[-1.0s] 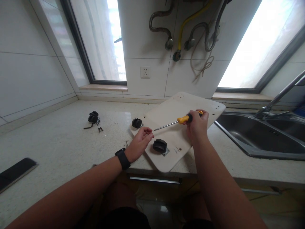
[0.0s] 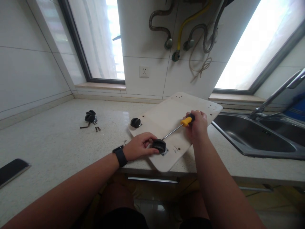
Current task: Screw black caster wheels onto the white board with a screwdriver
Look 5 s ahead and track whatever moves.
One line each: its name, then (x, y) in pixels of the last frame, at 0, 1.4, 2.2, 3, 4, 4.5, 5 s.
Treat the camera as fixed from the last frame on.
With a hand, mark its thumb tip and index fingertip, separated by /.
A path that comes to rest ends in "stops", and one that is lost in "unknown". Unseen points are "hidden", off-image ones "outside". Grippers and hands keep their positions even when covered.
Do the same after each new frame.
small metal screw: (163, 139) (168, 146) (167, 147) (168, 149) stops
left hand: (160, 152)/(158, 143) (158, 155)/(159, 144) (158, 156)/(159, 144) (157, 160)/(159, 144) (142, 176)/(149, 149) (152, 171)/(147, 168) (150, 161)/(145, 166)

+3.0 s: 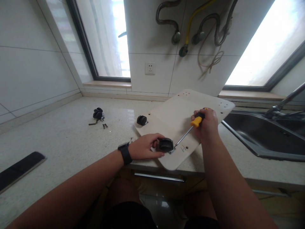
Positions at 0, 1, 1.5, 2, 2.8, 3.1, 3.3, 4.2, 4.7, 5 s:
left hand: (164, 158)/(166, 142) (149, 174)/(156, 147) (160, 169)/(154, 166) (158, 159)/(152, 163) (157, 160)/(153, 164) (158, 155)/(155, 159) (159, 152)/(159, 145) (164, 161)/(167, 144) (163, 162)/(169, 145) (162, 162)/(168, 145)

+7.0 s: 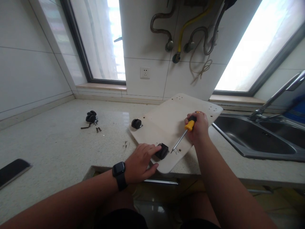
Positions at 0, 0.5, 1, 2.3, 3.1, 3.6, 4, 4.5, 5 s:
yellow and black screwdriver: (189, 126) (189, 126) (192, 123) (171, 130) (167, 134) (170, 135) (172, 137) (174, 133) (172, 135)
right hand: (193, 114)/(199, 112) (194, 114)/(200, 112) (197, 108)/(209, 103) (170, 123)/(165, 106) (171, 129)/(152, 106) (178, 132)/(158, 104) (166, 124)/(166, 110) (172, 121)/(173, 109) (179, 125)/(164, 105)

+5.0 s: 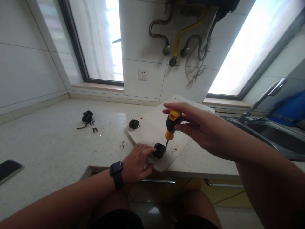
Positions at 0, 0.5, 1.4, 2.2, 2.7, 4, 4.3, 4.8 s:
left hand: (151, 164)/(157, 150) (151, 164)/(156, 150) (151, 165)/(157, 150) (151, 164)/(157, 150) (151, 164)/(157, 150) (156, 157)/(160, 141) (155, 157)/(158, 143) (156, 157)/(157, 144)
right hand: (176, 125)/(162, 106) (169, 119)/(180, 111) (163, 128)/(168, 114) (168, 117)/(167, 103) (165, 122)/(173, 110) (162, 131)/(164, 114) (166, 127)/(158, 110) (161, 131)/(162, 114)

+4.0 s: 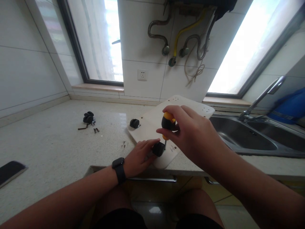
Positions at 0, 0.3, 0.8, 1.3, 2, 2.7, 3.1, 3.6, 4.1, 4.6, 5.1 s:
yellow and black screwdriver: (166, 134) (165, 132) (166, 134) (170, 132) (166, 132) (168, 128) (172, 130) (169, 131) (170, 130) (169, 127) (167, 130)
left hand: (157, 156)/(160, 140) (156, 155)/(159, 142) (156, 156)/(158, 143) (161, 157)/(156, 138) (151, 152)/(155, 138) (151, 154)/(154, 138) (152, 154)/(155, 138) (162, 144)/(161, 130) (176, 137)/(174, 133) (175, 134)/(172, 131) (175, 138)/(173, 130)
right hand: (162, 130)/(164, 114) (166, 127)/(158, 110) (161, 130)/(161, 114) (171, 123)/(163, 107) (161, 124)/(159, 114) (165, 120)/(167, 103) (175, 122)/(167, 106) (162, 121)/(174, 114) (173, 122)/(164, 105) (161, 122)/(170, 110) (165, 123)/(167, 112)

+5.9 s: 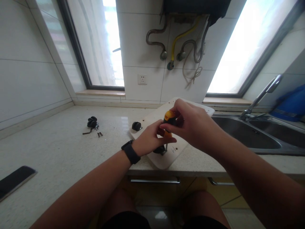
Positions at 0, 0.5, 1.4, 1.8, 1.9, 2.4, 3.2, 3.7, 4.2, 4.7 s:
left hand: (176, 141)/(171, 132) (172, 137)/(174, 132) (177, 142)/(169, 130) (175, 134)/(171, 134) (174, 134)/(171, 135) (176, 137)/(169, 132) (174, 138)/(168, 133) (173, 136)/(172, 136) (169, 137)/(171, 134) (175, 138)/(171, 129)
right hand: (164, 126)/(172, 118) (169, 122)/(165, 115) (165, 124)/(164, 114) (169, 122)/(161, 107) (171, 122)/(160, 108) (163, 124)/(172, 115) (161, 124)/(164, 114) (159, 123)/(164, 114) (163, 126)/(160, 114) (161, 123)/(170, 112)

